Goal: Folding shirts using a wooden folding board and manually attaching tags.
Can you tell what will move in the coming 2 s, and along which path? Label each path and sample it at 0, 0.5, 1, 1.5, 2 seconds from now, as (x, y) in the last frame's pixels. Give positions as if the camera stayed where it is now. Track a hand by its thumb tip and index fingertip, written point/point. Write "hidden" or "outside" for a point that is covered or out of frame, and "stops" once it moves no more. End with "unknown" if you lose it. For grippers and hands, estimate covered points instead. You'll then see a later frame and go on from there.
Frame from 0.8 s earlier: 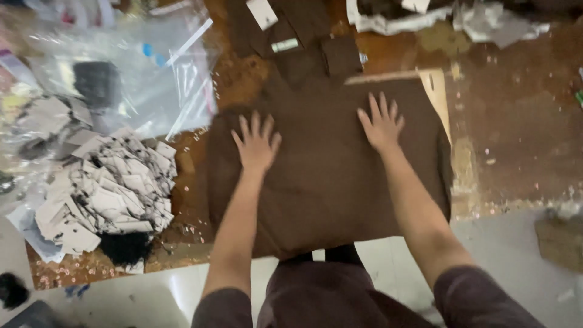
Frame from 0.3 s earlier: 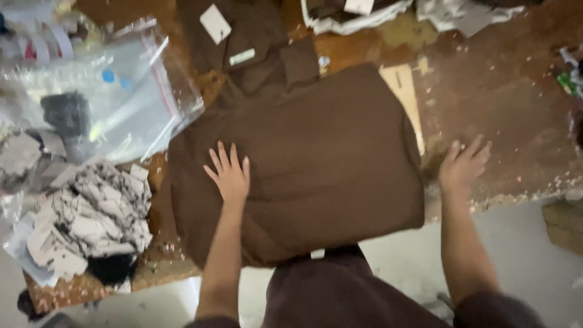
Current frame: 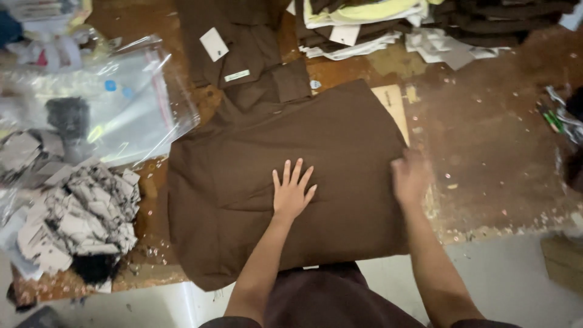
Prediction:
wooden folding board: (393, 109) (404, 113) (379, 142) (352, 172) (192, 228)
left hand: (315, 188)/(311, 168) (319, 188)/(314, 168) (219, 223)/(214, 210) (202, 253)/(193, 238) (155, 266)/(151, 254)
right hand: (401, 164)/(410, 153) (417, 138)/(429, 139) unknown

